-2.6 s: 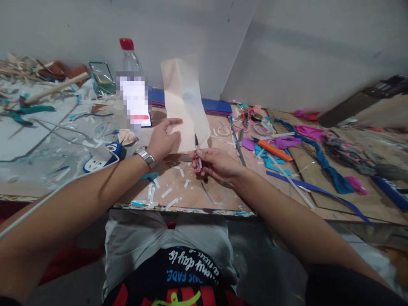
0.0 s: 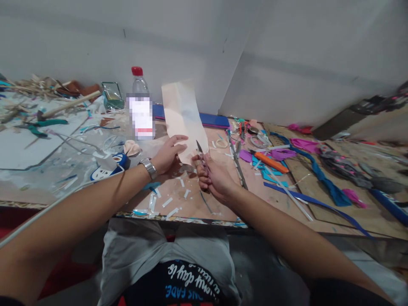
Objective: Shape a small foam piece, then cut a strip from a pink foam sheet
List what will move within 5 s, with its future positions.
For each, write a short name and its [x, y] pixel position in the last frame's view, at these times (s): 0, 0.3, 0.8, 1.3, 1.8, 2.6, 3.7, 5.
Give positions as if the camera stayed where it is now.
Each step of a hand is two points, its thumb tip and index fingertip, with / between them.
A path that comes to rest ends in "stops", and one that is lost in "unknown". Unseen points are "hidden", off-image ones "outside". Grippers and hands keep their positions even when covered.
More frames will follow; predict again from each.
pale pink foam sheet: [183, 122] [184, 123] [184, 123] [184, 124] [184, 124] [184, 125] [186, 132] [185, 131]
right hand: [203, 151]/[195, 159] [201, 151]/[203, 166] [203, 152]/[205, 169] [205, 150]/[206, 168] [204, 151]/[206, 166] [205, 151]/[208, 166] [205, 151]/[204, 163] [204, 152]/[205, 163]

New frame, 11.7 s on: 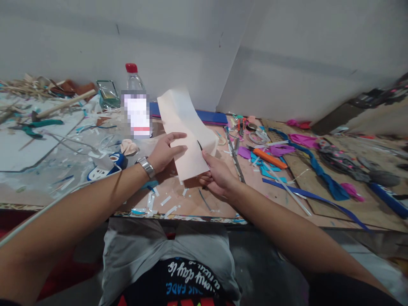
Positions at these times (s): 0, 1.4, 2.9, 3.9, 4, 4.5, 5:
left hand: [187, 148]/[186, 136] [183, 139]/[179, 132] [183, 138]/[178, 130] [183, 143]/[183, 135] stops
right hand: [201, 150]/[202, 161] [201, 150]/[202, 165] [200, 149]/[198, 158] [201, 147]/[202, 156] [201, 147]/[204, 153] [205, 144]/[205, 155] [200, 146]/[200, 160]

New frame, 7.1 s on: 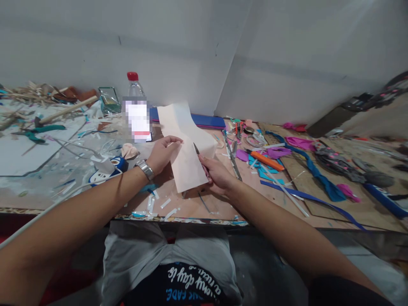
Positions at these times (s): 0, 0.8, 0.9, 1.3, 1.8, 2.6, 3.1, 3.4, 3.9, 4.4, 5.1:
right hand: [197, 153]/[202, 166] [196, 154]/[194, 163] [197, 154]/[193, 162] [199, 155]/[194, 160] [197, 155]/[190, 159] [197, 155]/[190, 160] [198, 152]/[197, 164] [199, 151]/[196, 162] [198, 150]/[195, 165] [198, 152]/[195, 164] [198, 153]/[191, 157]

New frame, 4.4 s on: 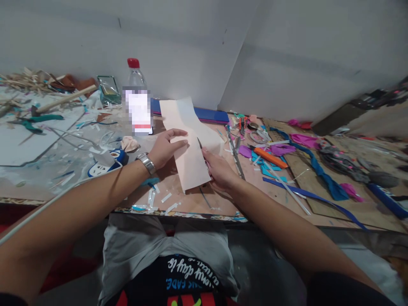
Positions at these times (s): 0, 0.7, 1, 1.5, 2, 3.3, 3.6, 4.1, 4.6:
right hand: [201, 146]/[197, 159] [201, 148]/[193, 152] [203, 147]/[194, 152] [202, 148]/[193, 151] [201, 149]/[194, 153] [201, 148]/[194, 156] [202, 149]/[194, 154] stops

